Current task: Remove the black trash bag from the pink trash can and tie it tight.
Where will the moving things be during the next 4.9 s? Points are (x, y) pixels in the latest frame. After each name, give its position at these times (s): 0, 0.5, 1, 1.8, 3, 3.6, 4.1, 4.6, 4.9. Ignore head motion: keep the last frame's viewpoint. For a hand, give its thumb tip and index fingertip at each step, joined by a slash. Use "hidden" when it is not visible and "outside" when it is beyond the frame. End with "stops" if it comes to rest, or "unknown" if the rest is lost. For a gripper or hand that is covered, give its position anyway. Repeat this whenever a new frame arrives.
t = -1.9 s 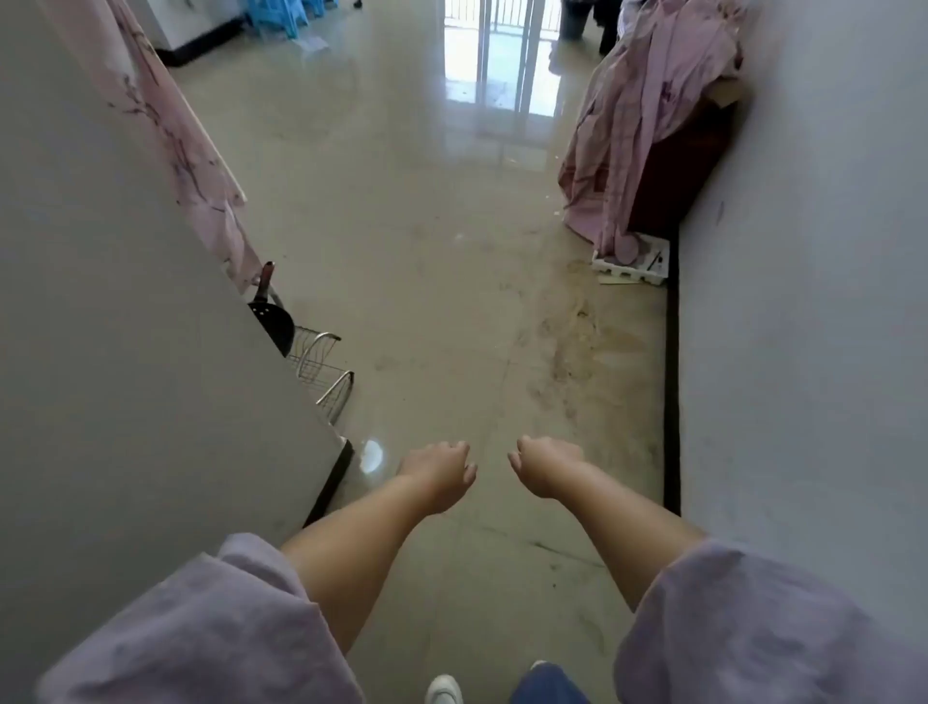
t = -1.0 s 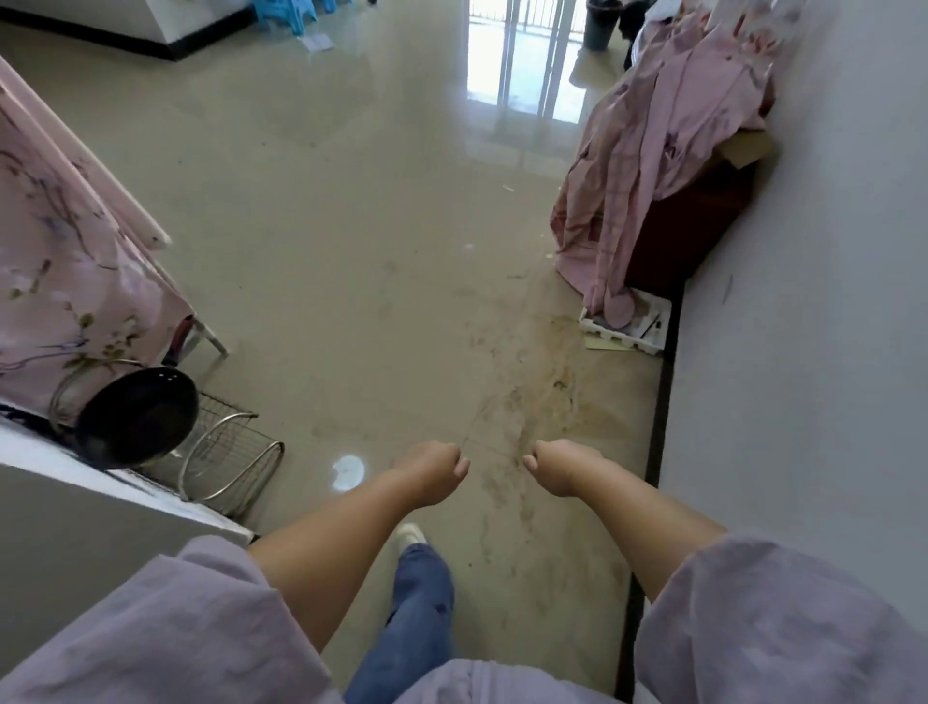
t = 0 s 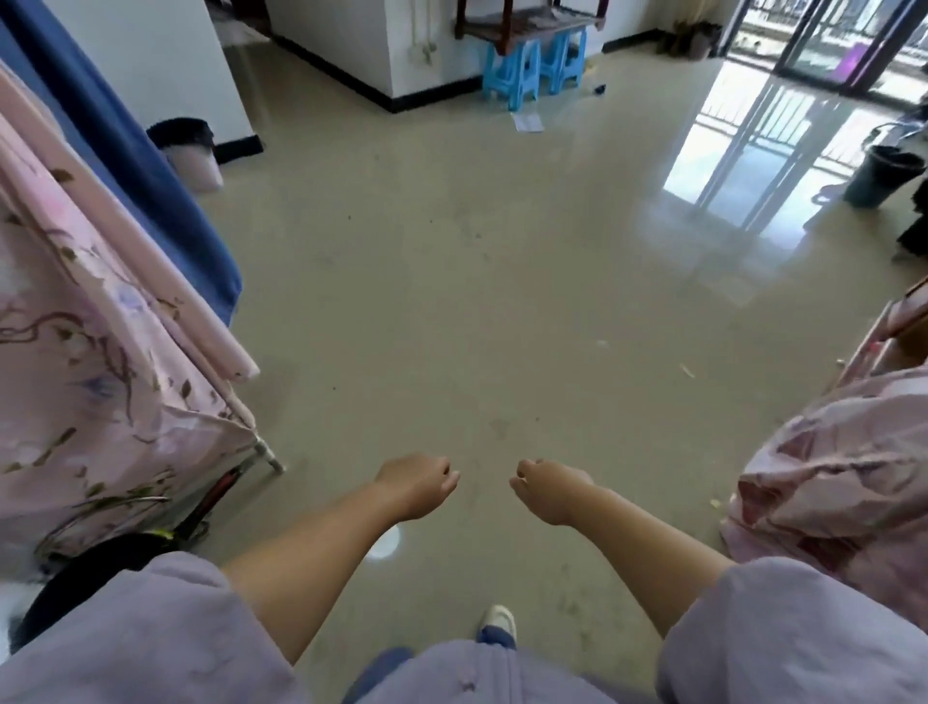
left hand: (454, 467)/(435, 482) (385, 296)/(377, 311) (352, 178)/(347, 194) (274, 86)/(272, 101) (160, 49)/(160, 61) (169, 116)/(172, 123) (166, 143)/(168, 152) (170, 137)/(179, 143) (171, 137)/(179, 144)
right hand: (521, 474)/(516, 470) (436, 296)/(440, 298) (388, 172)/(390, 176) (307, 84)/(310, 91) (198, 47)/(204, 55) (200, 104)/(206, 111) (205, 126)/(210, 136) (214, 122)/(218, 134) (219, 136)/(223, 152)

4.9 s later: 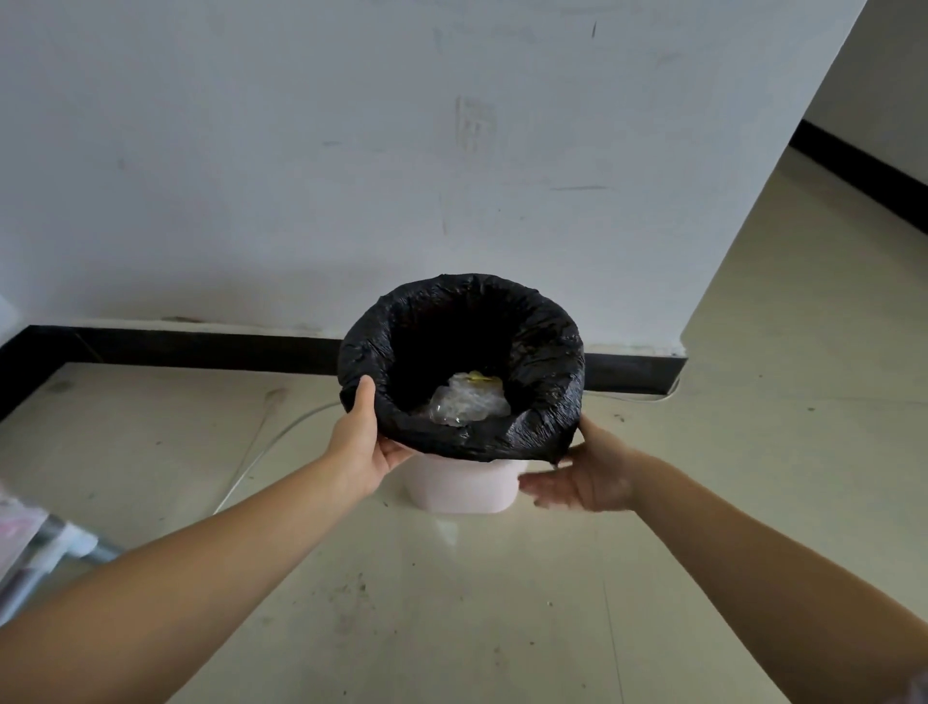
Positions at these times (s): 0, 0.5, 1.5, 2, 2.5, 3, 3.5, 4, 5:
black trash bag: (463, 369) (472, 354) (505, 379) (496, 390) (517, 405) (485, 417) (493, 421) (536, 267) (545, 525)
pink trash can: (463, 462) (462, 440) (493, 436) (491, 421) (491, 421) (491, 421) (491, 418) (430, 395) (405, 373)
left hand: (375, 376)/(397, 393) (364, 356)/(369, 367) (424, 337)/(435, 323) (468, 348)/(506, 343) (502, 431)/(535, 381) (495, 411)/(507, 403) (402, 393)/(397, 386) (360, 386)/(349, 371) (603, 469)/(573, 391)
right hand: (560, 407)/(534, 462) (611, 348)/(609, 355) (570, 349)/(555, 350) (482, 380)/(471, 358) (531, 377)/(540, 386) (477, 444)/(455, 361) (518, 379)/(500, 380) (686, 206)/(678, 171) (567, 425)/(570, 416)

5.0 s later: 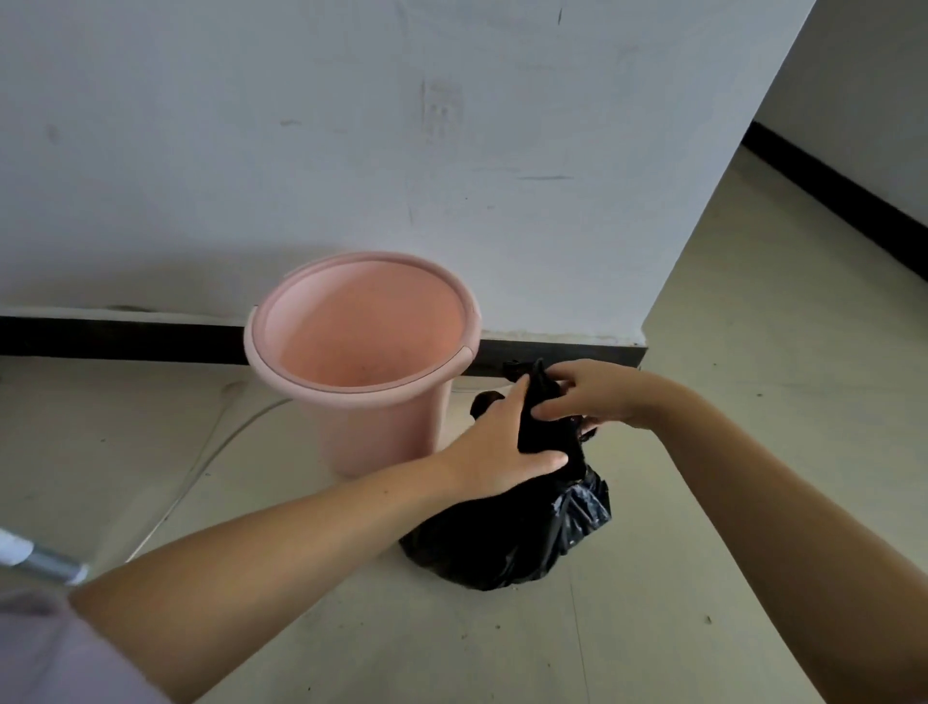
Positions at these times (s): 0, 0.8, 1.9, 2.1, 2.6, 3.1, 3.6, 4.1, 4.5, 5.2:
black trash bag: (510, 511) (507, 474) (543, 474) (536, 471) (548, 472) (508, 517) (505, 546) (501, 547) (503, 543) (504, 539)
left hand: (566, 454)/(538, 378) (475, 358)/(486, 351) (535, 306)/(581, 283) (564, 322)/(588, 286) (567, 395)/(574, 393) (509, 385)/(518, 375) (485, 433)/(477, 449) (337, 492)/(331, 494) (431, 460)/(457, 471) (518, 415)/(540, 423)
right hand: (532, 412)/(535, 403) (590, 339)/(586, 348) (506, 390)/(516, 385) (522, 357)/(530, 386) (538, 300)/(517, 382) (538, 390)/(527, 389) (535, 382)/(516, 403) (635, 507)/(640, 538) (595, 388)/(598, 403) (519, 420)/(516, 431)

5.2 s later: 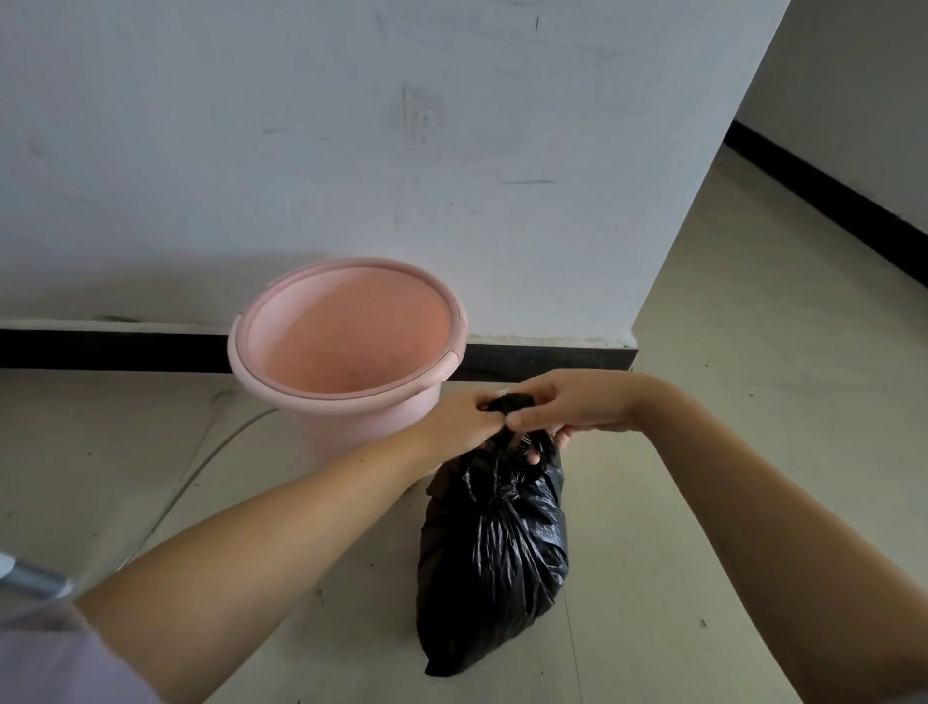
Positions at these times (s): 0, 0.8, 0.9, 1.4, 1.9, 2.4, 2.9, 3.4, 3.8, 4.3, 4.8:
black trash bag: (490, 544) (510, 498) (513, 489) (596, 443) hidden hidden hidden hidden hidden hidden hidden
left hand: (504, 418)/(526, 426) (511, 398)/(495, 404) (516, 414)/(497, 428) (603, 368)/(576, 399) unknown
right hand: (504, 423)/(502, 434) (544, 403)/(556, 406) (539, 418)/(548, 430) (625, 375)/(636, 393) unknown

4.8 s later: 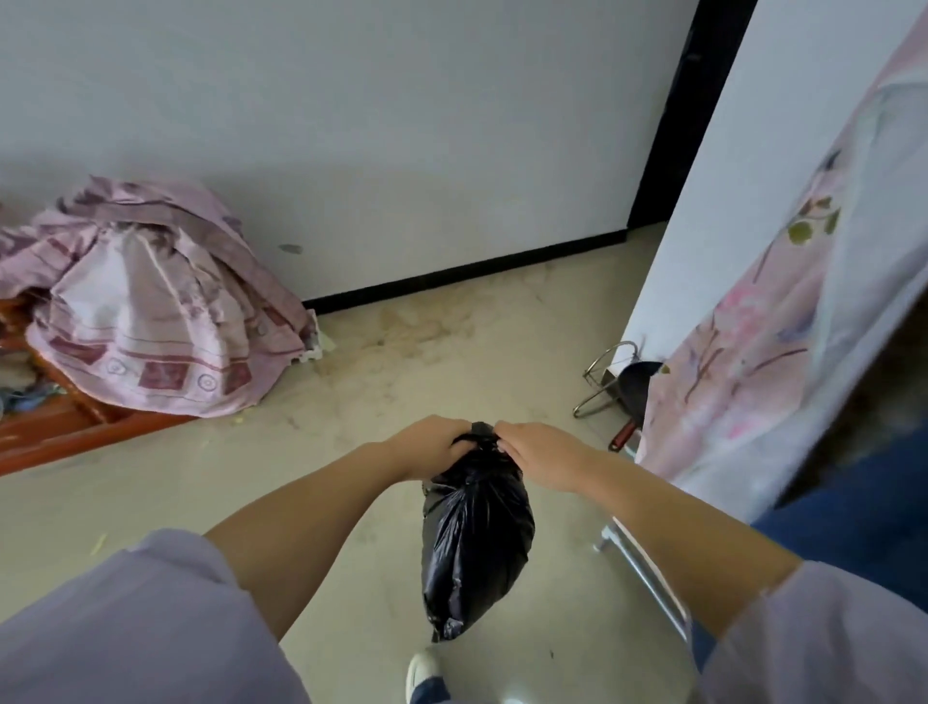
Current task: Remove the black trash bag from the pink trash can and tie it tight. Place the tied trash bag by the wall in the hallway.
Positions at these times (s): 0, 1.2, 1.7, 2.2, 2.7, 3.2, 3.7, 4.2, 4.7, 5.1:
black trash bag: (477, 534) (494, 217) (533, 199) (592, 173) (624, 165) (634, 169) (614, 212) (604, 237) stops
left hand: (473, 438)/(466, 447) (500, 176)/(498, 184) (543, 164)/(539, 172) (600, 146)/(597, 153) (631, 140)/(627, 146) (630, 151)/(626, 156) (594, 174)/(598, 175) (589, 177)/(592, 175) (607, 163)/(607, 165) (610, 121)/(606, 128)
right hand: (499, 438)/(502, 440) (512, 173)/(517, 178) (554, 162)/(555, 170) (608, 141)/(610, 151) (639, 137)/(640, 142) (636, 145)/(636, 152) (616, 193)/(616, 199) (609, 226)/(611, 230) (623, 170)/(629, 168) (624, 125)/(628, 129)

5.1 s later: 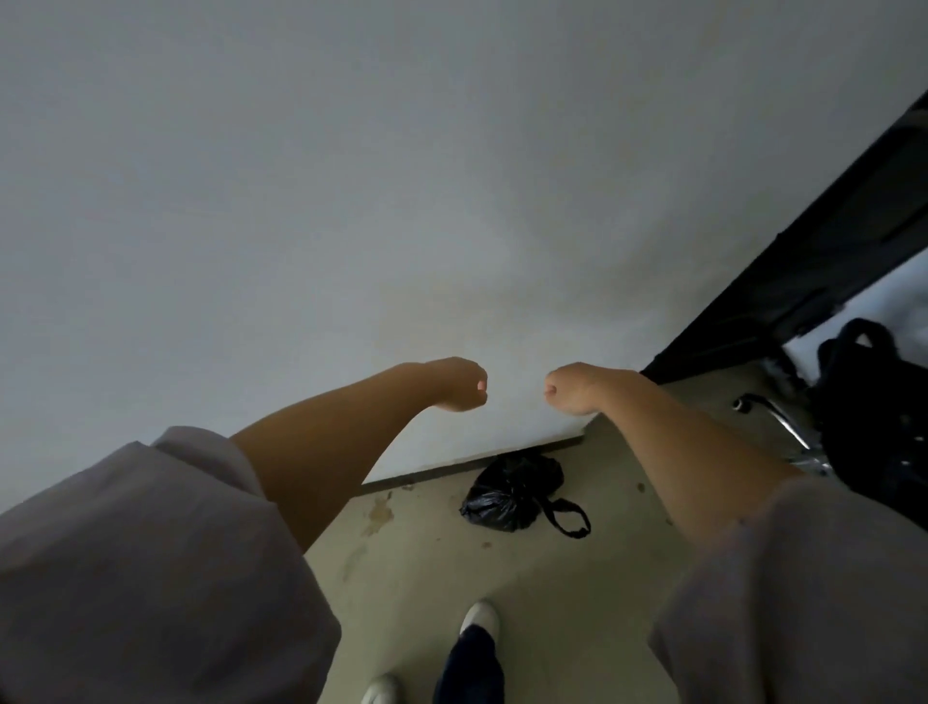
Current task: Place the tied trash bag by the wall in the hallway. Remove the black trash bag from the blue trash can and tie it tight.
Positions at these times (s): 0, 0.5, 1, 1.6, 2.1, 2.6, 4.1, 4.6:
left hand: (482, 388)/(480, 386) (169, 491)/(179, 491) outside outside unknown
right hand: (548, 389)/(559, 405) (311, 443)/(333, 436) outside outside unknown

